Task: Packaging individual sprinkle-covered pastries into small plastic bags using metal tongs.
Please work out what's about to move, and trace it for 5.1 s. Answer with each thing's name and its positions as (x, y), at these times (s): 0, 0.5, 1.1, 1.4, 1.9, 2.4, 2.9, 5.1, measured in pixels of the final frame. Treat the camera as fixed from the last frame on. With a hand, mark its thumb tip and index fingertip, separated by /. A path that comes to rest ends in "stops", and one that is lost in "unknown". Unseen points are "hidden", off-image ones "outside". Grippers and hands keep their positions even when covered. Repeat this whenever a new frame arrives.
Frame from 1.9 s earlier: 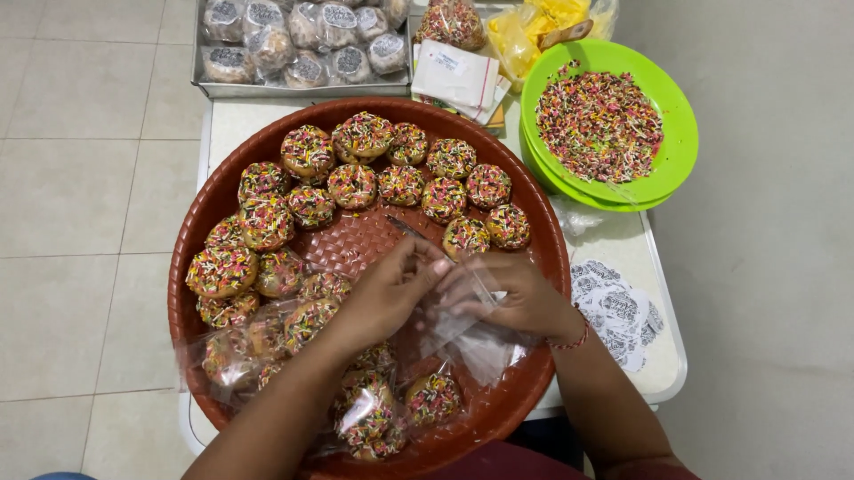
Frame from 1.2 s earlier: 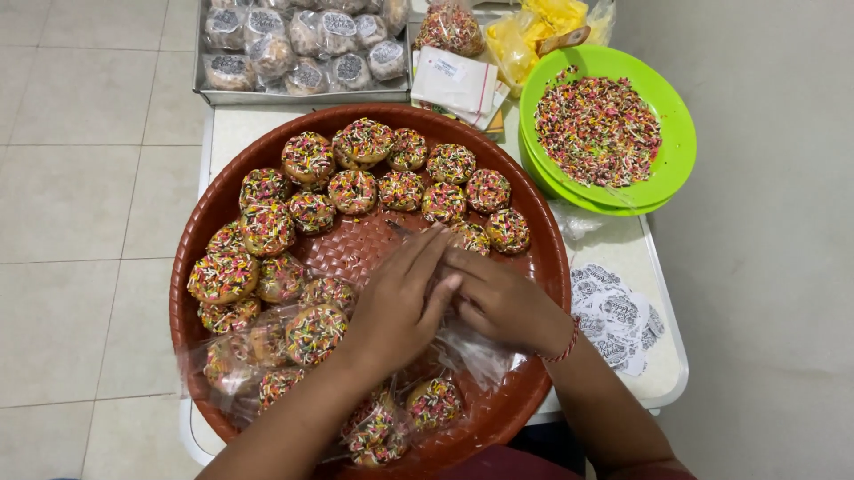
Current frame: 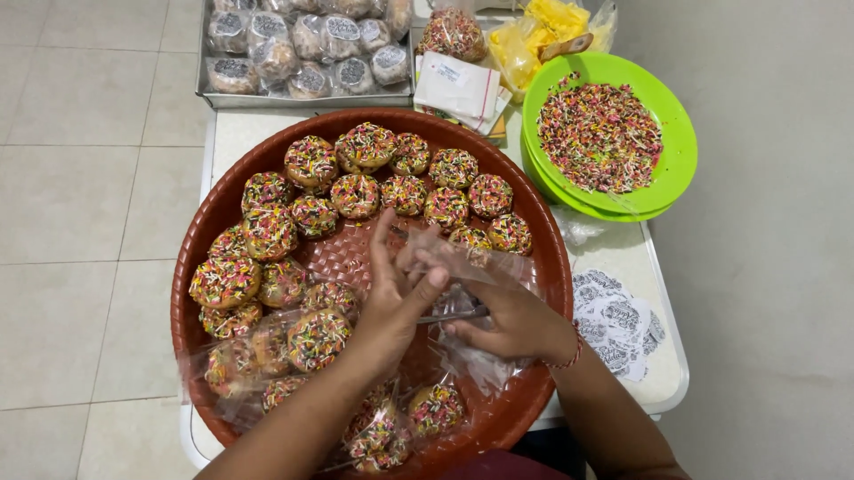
clear plastic bag: (456, 264) (370, 225) (354, 223) (353, 224) (350, 222) (361, 225) (445, 297) (440, 297)
metal tongs: (447, 315) (447, 315) (446, 297) (443, 298) (446, 295) (450, 269) (373, 244) (329, 238)
left hand: (450, 271)/(387, 211) (328, 222)/(319, 198) (307, 225)/(307, 202) (306, 227)/(307, 202) (303, 226)/(304, 201) (314, 224)/(308, 201) (455, 314)/(445, 255) (445, 319)/(433, 264)
right hand: (436, 330)/(433, 273) (453, 293)/(454, 273) (457, 332)/(477, 290) (449, 344)/(467, 284) (470, 325)/(479, 281) (480, 288)/(484, 271) (418, 281)/(405, 240) (387, 225)/(357, 214)

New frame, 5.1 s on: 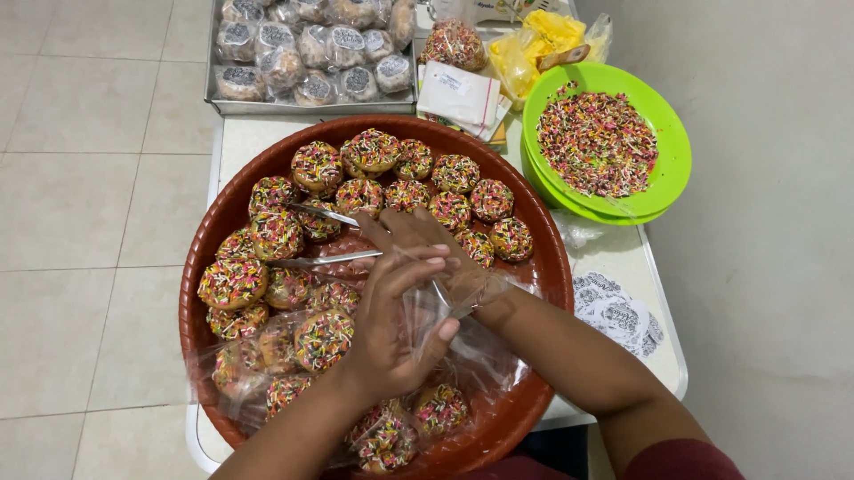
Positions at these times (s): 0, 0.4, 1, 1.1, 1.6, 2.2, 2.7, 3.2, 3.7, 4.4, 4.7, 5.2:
clear plastic bag: (447, 296) (449, 295) (355, 234) (328, 221) (317, 217) (318, 219) (325, 222) (365, 233) (380, 241) (380, 234) (390, 231) (391, 228)
metal tongs: (340, 239) (340, 237) (444, 240) (454, 258) (465, 276) (441, 294) (478, 278) (482, 264) (488, 262) (481, 262) (478, 258) (473, 254)
sprinkle-covered pastry: (278, 235) (277, 233) (378, 232) (393, 245) (400, 262) (400, 262) (418, 251) (414, 255) (422, 248) (415, 250) (415, 243) (410, 235)
left hand: (452, 317)/(440, 264) (450, 315)/(438, 263) (316, 247)/(300, 202) (277, 230)/(276, 193) (269, 232)/(277, 195) (276, 232)/(285, 195) (287, 230)/(291, 193) (335, 229)/(330, 194) (355, 246)/(355, 189) (366, 244)/(360, 202) (380, 244)/(381, 194) (402, 233)/(385, 202)
right hand: (390, 230)/(362, 219) (375, 259)/(361, 219) (463, 266)/(461, 218) (475, 282)/(474, 236) (487, 307)/(489, 254) (448, 328)/(468, 293) (498, 307)/(498, 265) (506, 285)/(497, 243) (512, 286)/(504, 242) (506, 285)/(502, 241) (502, 283)/(502, 239) (492, 278)/(494, 234)

